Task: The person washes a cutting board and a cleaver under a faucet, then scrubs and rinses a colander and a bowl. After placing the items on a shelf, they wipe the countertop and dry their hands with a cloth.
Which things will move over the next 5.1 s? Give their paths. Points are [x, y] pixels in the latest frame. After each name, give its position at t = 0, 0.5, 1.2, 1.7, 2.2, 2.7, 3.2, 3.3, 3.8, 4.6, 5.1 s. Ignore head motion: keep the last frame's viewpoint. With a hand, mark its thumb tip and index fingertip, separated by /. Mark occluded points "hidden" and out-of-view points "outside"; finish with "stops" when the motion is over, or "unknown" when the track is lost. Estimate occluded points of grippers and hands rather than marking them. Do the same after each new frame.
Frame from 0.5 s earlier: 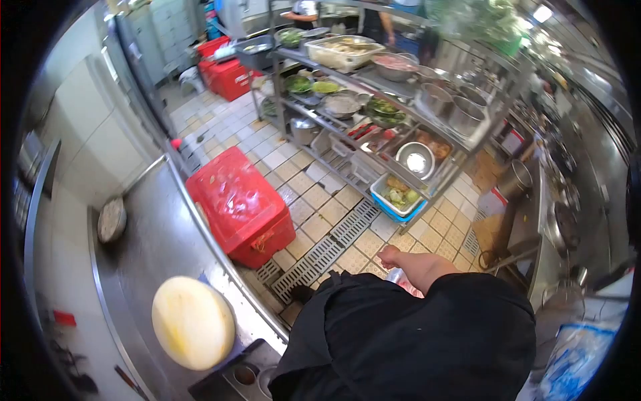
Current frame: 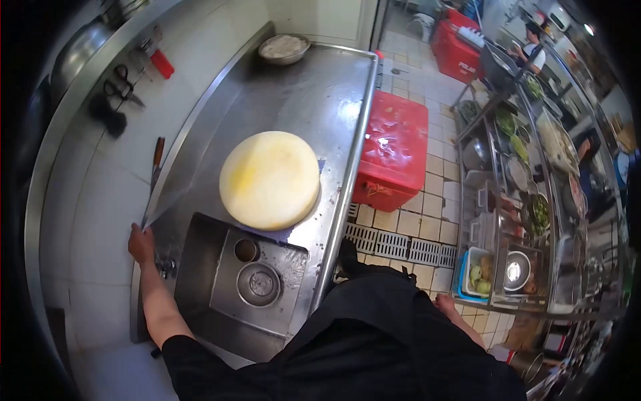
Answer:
chrome swivel faucet: [163, 264] [161, 264] [160, 265] [161, 264] [162, 263] [163, 263] [160, 262] [160, 262] [160, 262] [161, 261] [161, 238]

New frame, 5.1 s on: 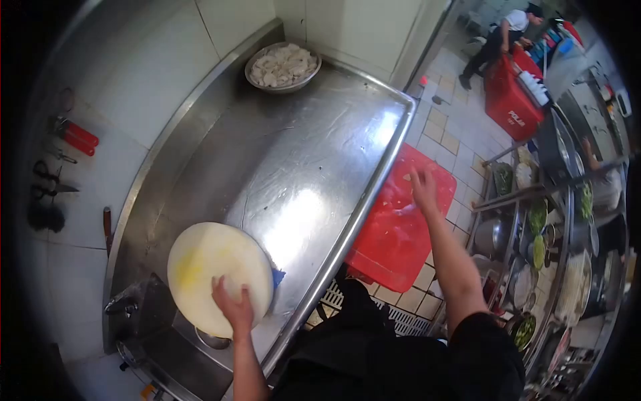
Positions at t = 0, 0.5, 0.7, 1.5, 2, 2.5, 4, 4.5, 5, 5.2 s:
left hand: [242, 289]/[219, 278] [270, 275]/[236, 261] [269, 277]/[236, 263] [269, 276]/[237, 261] [266, 278]/[236, 261] [264, 288]/[234, 282] [312, 200]/[294, 184] [296, 244]/[277, 229] [272, 273]/[262, 262] [292, 199]/[277, 187]
right hand: [412, 172]/[414, 172] [354, 96]/[358, 84] [344, 120]/[339, 111] [341, 86]/[342, 76] [326, 174]/[317, 162] [368, 107]/[373, 101] [291, 109]/[293, 95] [264, 205]/[256, 203] [368, 102]/[374, 96] [323, 139]/[321, 129]

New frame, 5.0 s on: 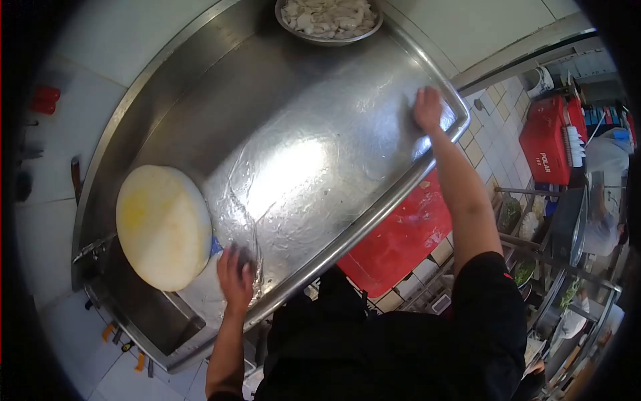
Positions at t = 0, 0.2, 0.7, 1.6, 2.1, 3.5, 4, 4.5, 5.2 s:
chrome swivel faucet: [89, 251] [89, 251] [89, 251] [89, 251] [89, 251] [89, 251] [89, 251] [102, 247] [99, 239]
left hand: [244, 266]/[235, 252] [288, 190]/[273, 169] [348, 195]/[345, 171] [170, 359]/[167, 361] [169, 367]/[165, 363] [162, 318]/[155, 316] [111, 280]/[111, 273] [100, 254]/[104, 250] [100, 245]/[100, 238]
right hand: [418, 93]/[428, 89] [350, 123]/[352, 107] [428, 119]/[438, 106] [230, 321]/[203, 305] [172, 355]/[170, 341] [93, 278]/[90, 268] [100, 256]/[103, 268] [125, 279]/[140, 280] outside

